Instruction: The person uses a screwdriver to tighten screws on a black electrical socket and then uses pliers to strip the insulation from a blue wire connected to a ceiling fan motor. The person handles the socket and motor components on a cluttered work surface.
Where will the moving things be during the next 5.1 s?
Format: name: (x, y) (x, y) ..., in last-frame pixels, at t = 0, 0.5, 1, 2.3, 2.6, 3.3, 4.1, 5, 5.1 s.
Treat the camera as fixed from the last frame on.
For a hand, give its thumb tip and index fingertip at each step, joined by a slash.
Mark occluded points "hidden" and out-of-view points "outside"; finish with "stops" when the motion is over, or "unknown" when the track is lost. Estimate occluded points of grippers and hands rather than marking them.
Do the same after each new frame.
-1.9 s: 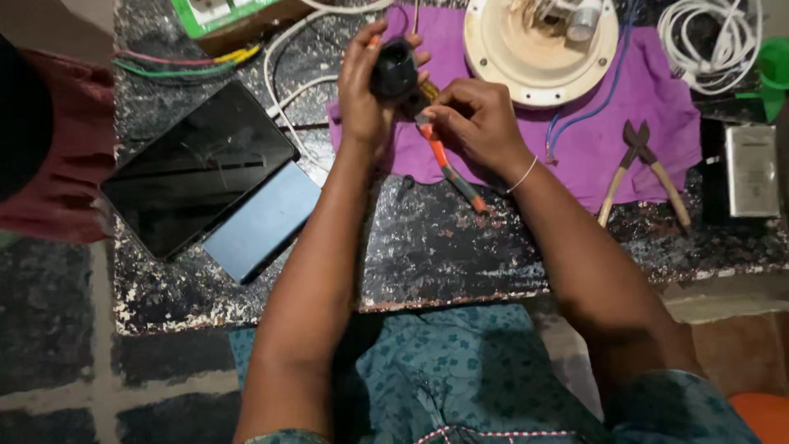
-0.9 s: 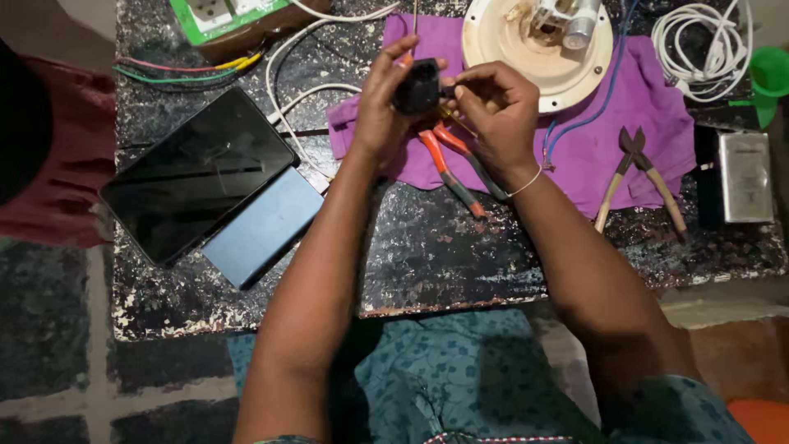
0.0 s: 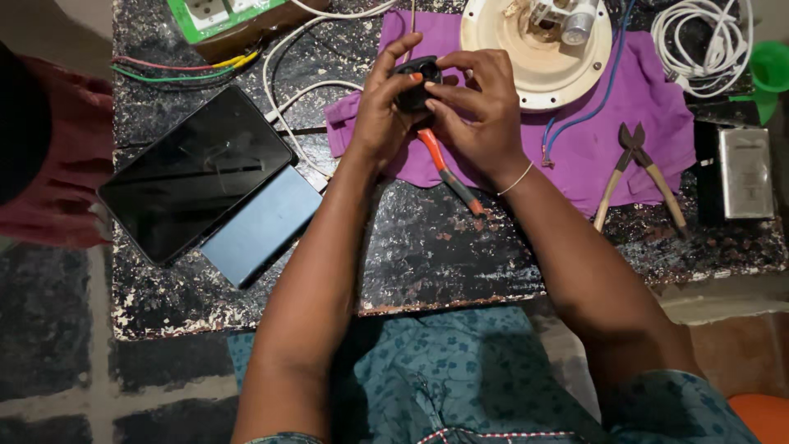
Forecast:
black electrical socket: (415, 83) (414, 82) (443, 91) outside outside outside stops
cream ceiling fan motor: (535, 42) (535, 42) (535, 42) (535, 42) (535, 42) (535, 42) (539, 44) (502, 60) (501, 66)
orange-handled pliers: (440, 155) (440, 155) (440, 155) (440, 155) (440, 155) (423, 193) (470, 159) stops
left hand: (415, 80)/(415, 35) (424, 83)/(415, 26) (431, 65)/(435, 25) (424, 82)/(447, 53) (446, 104)/(466, 83) (458, 133)/(442, 131) (467, 53)/(449, 23) (454, 60)/(433, 18) (458, 67)/(435, 16)
right hand: (429, 105)/(428, 86) (443, 95)/(443, 75) (439, 114)/(447, 54) outside outside (664, 162)/(676, 156) (622, 22)/outside (565, 85)/(568, 42) (566, 99)/(555, 68)

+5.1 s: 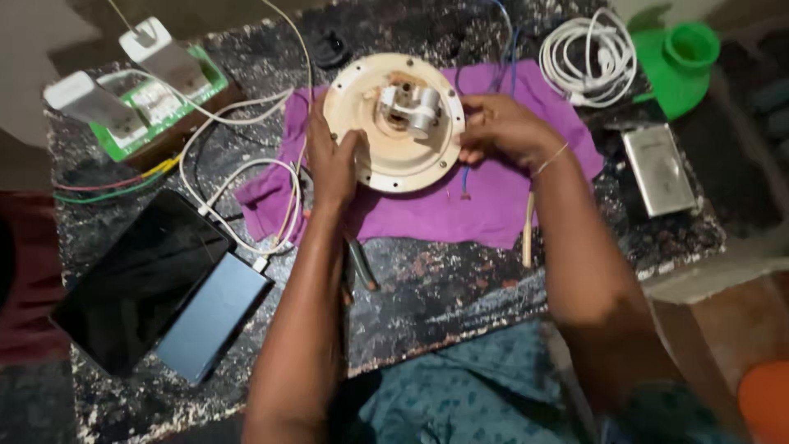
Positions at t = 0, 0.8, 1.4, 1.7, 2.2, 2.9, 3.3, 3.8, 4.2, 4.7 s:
blue wire: (503, 62) (495, 57) (452, 81) (455, 78) (448, 70) (450, 84) (452, 86) (455, 97) (450, 97) (458, 98)
left hand: (355, 134)/(322, 95) (373, 129)/(344, 95) (396, 129)/(384, 92) (405, 133)/(385, 97) (404, 133)/(385, 98) (378, 133)/(379, 96) (382, 129)/(378, 93) (390, 130)/(379, 99) (396, 134)/(380, 101) (398, 135)/(384, 106)
right hand: (461, 138)/(449, 109) (506, 84)/(507, 77) (458, 91)/(455, 79) (466, 88)/(459, 75) (458, 82)/(447, 65) (456, 91)/(455, 81) (464, 93)/(463, 85) (463, 105)/(467, 109) (458, 106)/(465, 110) (464, 107)/(468, 105)

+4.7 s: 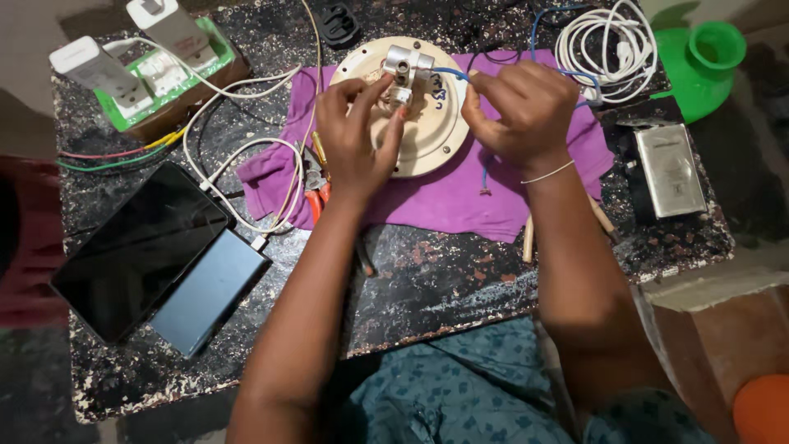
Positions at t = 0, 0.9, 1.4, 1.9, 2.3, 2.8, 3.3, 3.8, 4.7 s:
orange-handled pliers: (322, 203) (322, 203) (340, 215) (501, 250) (602, 209) (453, 217) (423, 188) (405, 183) (400, 189)
blue wire: (466, 76) (408, 112) (386, 105) (386, 113) (367, 231) (346, 372) (304, 258) (332, 357) (332, 363)
left hand: (400, 113)/(386, 81) (307, 74)/(314, 56) (277, 75)/(291, 61) (268, 76)/(285, 56) outside (390, 165)/(402, 151) (347, 160)/(346, 133) (318, 153)/(314, 134) (335, 162)/(332, 146)
right hand: (471, 86)/(476, 84) (333, 271)/(337, 240) (376, 230)/(362, 198) (518, 284)/(509, 267) (579, 260)/(578, 234) (469, 252)/(459, 234) (452, 240)/(433, 209) (436, 228)/(420, 208) (441, 220)/(418, 194)

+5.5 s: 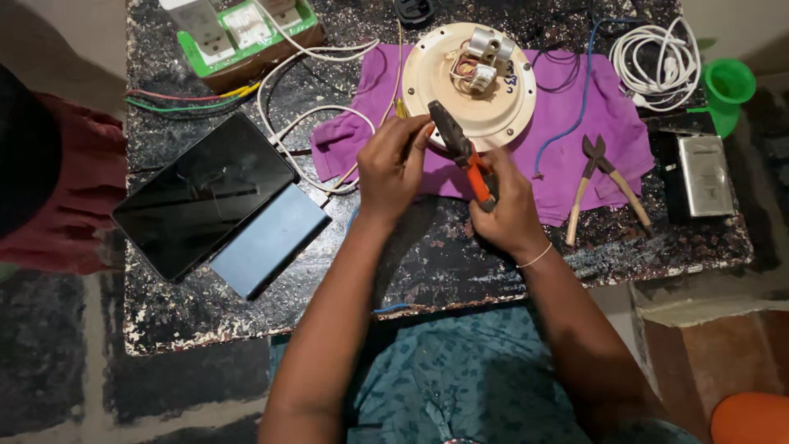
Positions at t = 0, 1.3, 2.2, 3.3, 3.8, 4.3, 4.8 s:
orange-handled pliers: (470, 164) (477, 156) (482, 157) (479, 159) (432, 135) (456, 136) (446, 142)
blue wire: (385, 308) (385, 310) (385, 301) (339, 228) (373, 293) (361, 310) (364, 312)
left hand: (428, 128)/(425, 118) (428, 122)/(431, 111) (428, 132)/(430, 120) (424, 126)/(422, 111) (334, 99)/(337, 90) (371, 107)/(376, 96) (374, 109)/(379, 99)
right hand: (477, 196)/(483, 145) (475, 177)/(483, 150) (489, 182)/(495, 152) (505, 220)/(479, 162) (468, 208)/(436, 125) (467, 187)/(459, 145) (466, 191)/(451, 156)

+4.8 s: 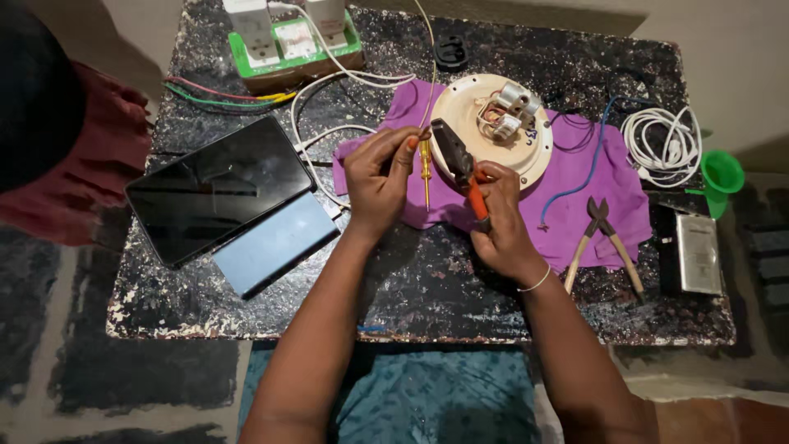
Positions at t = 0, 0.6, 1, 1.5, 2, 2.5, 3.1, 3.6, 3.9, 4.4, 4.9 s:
orange-handled pliers: (470, 180) (469, 183) (468, 181) (455, 185) (459, 181) (500, 234) (518, 244) stops
blue wire: (370, 328) (372, 326) (374, 324) (335, 233) (375, 323) (394, 328) (407, 242) (467, 243) (453, 234) hidden hidden
beige-handled wire cutters: (599, 237) (599, 237) (599, 237) (599, 237) (599, 237) (599, 237) (599, 243) (596, 249) (602, 256) (579, 246) (576, 243)
left hand: (416, 138)/(420, 130) (420, 139)/(421, 131) (419, 138)/(418, 130) (411, 135)/(410, 128) (408, 134)/(407, 127) (421, 144)/(419, 137) (494, 193)/(497, 187) (585, 188)/(586, 181) (557, 193)/(562, 188) (554, 193)/(561, 183) (556, 198)/(562, 190)
right hand: (481, 229)/(473, 194) (483, 228)/(474, 192) (489, 224)/(478, 191) (479, 241)/(451, 193) (468, 235)/(455, 185) (515, 268)/(523, 252) (577, 273)/(614, 256) (572, 295)/(601, 268) (590, 301)/(608, 279) (589, 297)/(565, 237) (590, 299)/(558, 238)

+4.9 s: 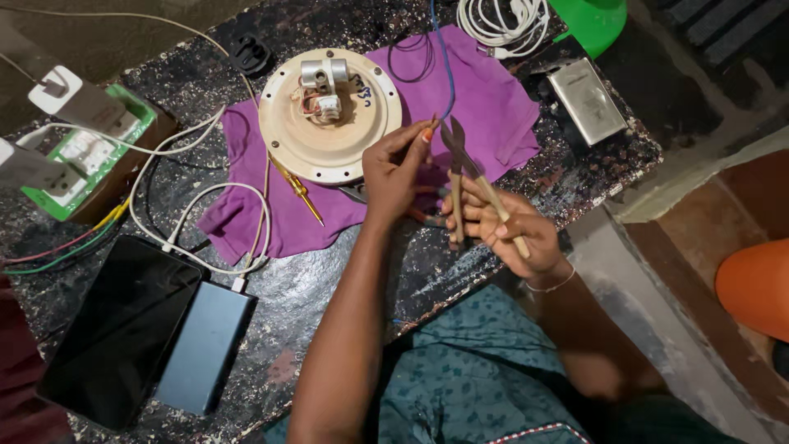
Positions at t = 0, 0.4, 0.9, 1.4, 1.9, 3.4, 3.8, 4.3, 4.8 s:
left hand: (428, 137)/(431, 122) (429, 137)/(431, 122) (431, 140)/(434, 126) (429, 142)/(433, 128) (439, 149)/(443, 131) (432, 140)/(437, 125) stops
right hand: (502, 232)/(449, 181) (507, 229)/(447, 181) (525, 221)/(446, 194) (529, 216)/(449, 196) (521, 220)/(452, 178) (469, 208)/(486, 149) (470, 202)/(485, 148) (472, 199)/(487, 148) (475, 195)/(489, 148)

